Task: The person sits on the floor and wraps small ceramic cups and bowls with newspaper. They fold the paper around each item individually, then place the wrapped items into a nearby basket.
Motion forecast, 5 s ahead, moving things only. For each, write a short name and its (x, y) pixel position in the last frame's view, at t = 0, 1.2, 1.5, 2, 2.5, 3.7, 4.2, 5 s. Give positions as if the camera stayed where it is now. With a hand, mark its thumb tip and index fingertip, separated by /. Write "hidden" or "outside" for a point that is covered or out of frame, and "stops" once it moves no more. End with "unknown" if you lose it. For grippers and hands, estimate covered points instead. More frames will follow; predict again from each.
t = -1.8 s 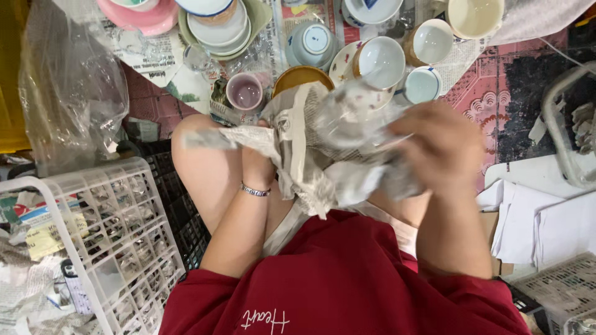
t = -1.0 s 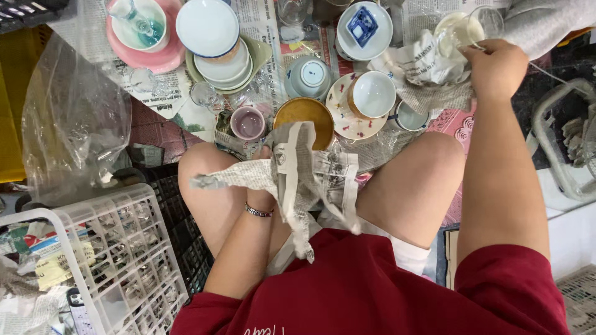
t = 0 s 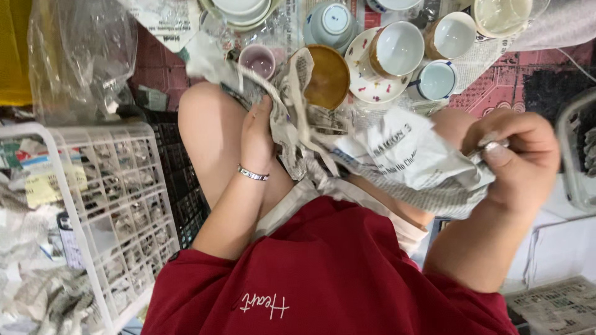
torn newspaper sheet with dark photo: (287, 112) (269, 153) (270, 141) (242, 198) (244, 157) (271, 137) (274, 144) (242, 119)
newspaper sheet with blue lettering: (410, 163) (378, 237) (318, 214) (317, 212) (309, 210) (329, 242) (334, 230) (334, 230)
left hand: (265, 105)/(278, 100) (227, 139)/(243, 132) (245, 141)/(262, 138) (231, 146)/(248, 141) (148, 175)/(177, 141) (286, 183)/(301, 155) (299, 157)/(303, 133) (170, 108)/(180, 86)
right hand: (492, 148)/(501, 137) (401, 210)/(398, 195) (354, 192)/(352, 156) (311, 181)/(307, 143) (332, 166)/(325, 136) (328, 183)/(322, 146) (334, 181)/(313, 163) (297, 195)/(276, 191)

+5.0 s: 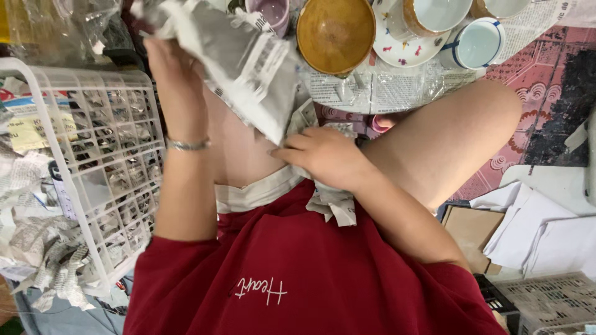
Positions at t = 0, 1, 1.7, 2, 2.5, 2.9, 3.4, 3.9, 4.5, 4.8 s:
torn newspaper sheet with dark photo: (244, 70) (253, 82) (299, 81) (338, 87) (341, 67) (261, 21) stops
newspaper sheet with blue lettering: (331, 194) (331, 194) (331, 194) (331, 194) (367, 172) (364, 106) (331, 69) (323, 61) (335, 71) (336, 75)
left hand: (160, 44)/(174, 20) (248, 103)/(227, 50) (253, 100)/(238, 43) (303, 66)/(311, 31) (333, 98)/(335, 68) (300, 92)/(305, 51) (320, 123)/(326, 93) (287, 74)/(300, 55) (282, 61)/(298, 49) (301, 71)/(302, 60)
right hand: (298, 161)/(276, 154) (309, 122)/(318, 109) (360, 135)/(355, 131) (371, 132)/(363, 132) (395, 172)/(407, 147) (408, 106)/(402, 96) (393, 90)/(386, 92) (354, 102)/(359, 86) (370, 104)/(372, 91) (381, 93)/(391, 73)

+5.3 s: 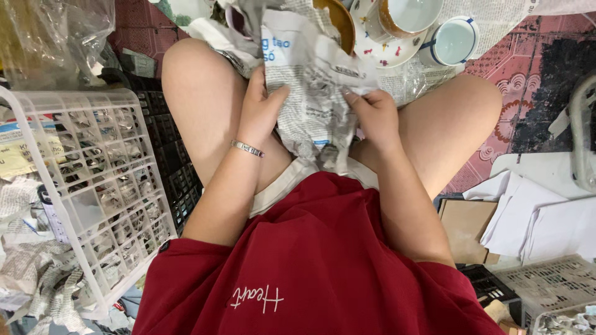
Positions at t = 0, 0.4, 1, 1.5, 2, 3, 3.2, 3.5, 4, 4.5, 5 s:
torn newspaper sheet with dark photo: (247, 33) (276, 31) (285, 29) (305, 33) (305, 126) (351, 137) (341, 163) (335, 154) (334, 142) (333, 137) (353, 126)
newspaper sheet with blue lettering: (314, 88) (337, 81) (322, 101) (339, 119) (341, 143) (366, 159) (349, 172) (346, 157) (342, 144) (340, 136) (359, 128)
left hand: (286, 87)/(276, 62) (300, 90)/(265, 56) (290, 92)/(288, 80) (314, 162)/(330, 130) (359, 190)/(367, 161) (314, 151)/(295, 80) (335, 185)/(346, 126) (314, 143)/(320, 124) (311, 145)/(310, 110) (309, 140)/(311, 113) (304, 151)/(307, 116)
right hand: (349, 96)/(346, 97) (376, 89)/(375, 93) (365, 89)/(368, 70) (385, 118)/(412, 70) (364, 167)/(367, 128) (378, 140)/(378, 129) (364, 166)/(362, 142) (376, 158)/(390, 77) (380, 133)/(394, 103) (371, 153)/(367, 119) (388, 143)/(392, 118)

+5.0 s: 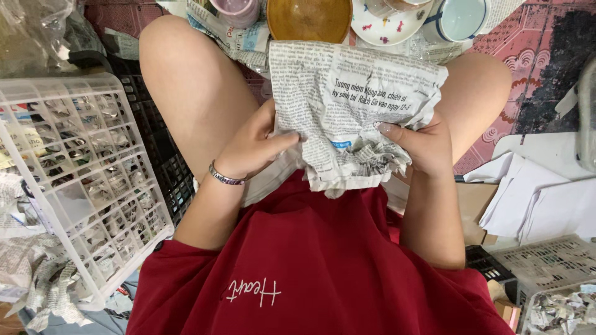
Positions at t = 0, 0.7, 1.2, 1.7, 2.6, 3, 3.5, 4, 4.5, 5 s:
torn newspaper sheet with dark photo: (346, 114) (353, 153) (343, 152) (335, 104) (344, 98) (351, 92) (347, 121) (327, 152) (325, 150) (308, 135)
newspaper sheet with blue lettering: (352, 116) (356, 155) (345, 161) (338, 130) (353, 103) (357, 92) (350, 121) (327, 154) (325, 150) (308, 135)
left hand: (295, 140)/(298, 102) (304, 147)/(312, 135) (291, 141)/(295, 156) (304, 142)/(300, 148) (318, 157)/(302, 79) (336, 145)/(327, 97) (324, 139)/(316, 144) (325, 147)/(330, 137) (322, 132)/(308, 90) (293, 135)/(282, 128)
right hand: (385, 131)/(390, 103) (391, 152)/(394, 135) (403, 167)/(380, 162) (420, 209)/(407, 171) (360, 125)/(363, 108) (351, 122)/(376, 90) (336, 157)/(350, 104) (331, 166)/(333, 118) (332, 144)/(330, 137) (317, 137)/(315, 104)

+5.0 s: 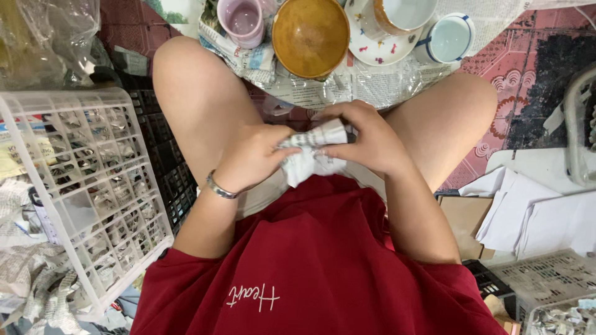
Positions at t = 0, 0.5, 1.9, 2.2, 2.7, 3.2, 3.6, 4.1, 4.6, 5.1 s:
torn newspaper sheet with dark photo: (313, 151) (227, 111) (213, 30) (227, 34) (236, 34) (234, 29) (234, 23) stops
newspaper sheet with blue lettering: (313, 151) (227, 111) (213, 30) (227, 34) (236, 34) (234, 29) (234, 23) stops
small lilac ceramic cup: (242, 20) (242, 20) (254, 20) (259, 17) (278, 8) (256, 17) (252, 35) (250, 26) (248, 16) (251, 16)
left hand: (299, 150)/(288, 144) (213, 114)/(207, 101) (219, 51)/(172, 11) (214, 37)/(198, 15) (263, 59)/(236, 22) (259, 63)/(219, 23) (240, 66)/(215, 35) (246, 70)/(224, 38) (247, 44)/(216, 1) (262, 42)/(252, 4)
right hand: (322, 153)/(320, 122) (260, 92)/(258, 79) (252, 41)/(256, 24) (258, 40)/(262, 22) (274, 34)/(285, 14) (255, 41)/(260, 22) (256, 55)/(255, 40) (254, 49)/(256, 34) (264, 47)/(243, 9) outside

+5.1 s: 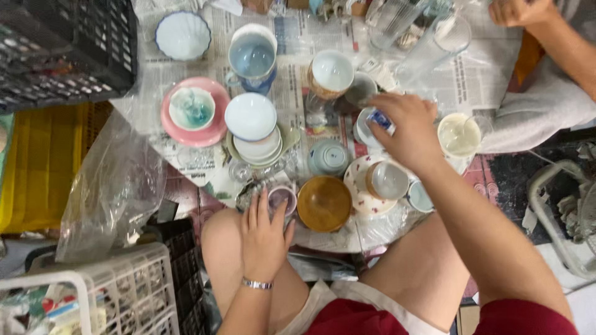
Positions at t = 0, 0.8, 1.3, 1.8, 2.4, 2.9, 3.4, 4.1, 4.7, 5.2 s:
small lilac ceramic cup: (280, 201) (289, 207) (286, 200) (280, 221) stops
bundle wrapped in blue-patched newspaper: hidden hidden hidden (452, 164) (376, 295) (384, 295) (379, 297) (378, 297) (379, 294) (375, 291)
left hand: (292, 222)/(283, 200) (302, 219)/(291, 196) (299, 213)/(288, 188) (287, 324)/(289, 292) outside unknown

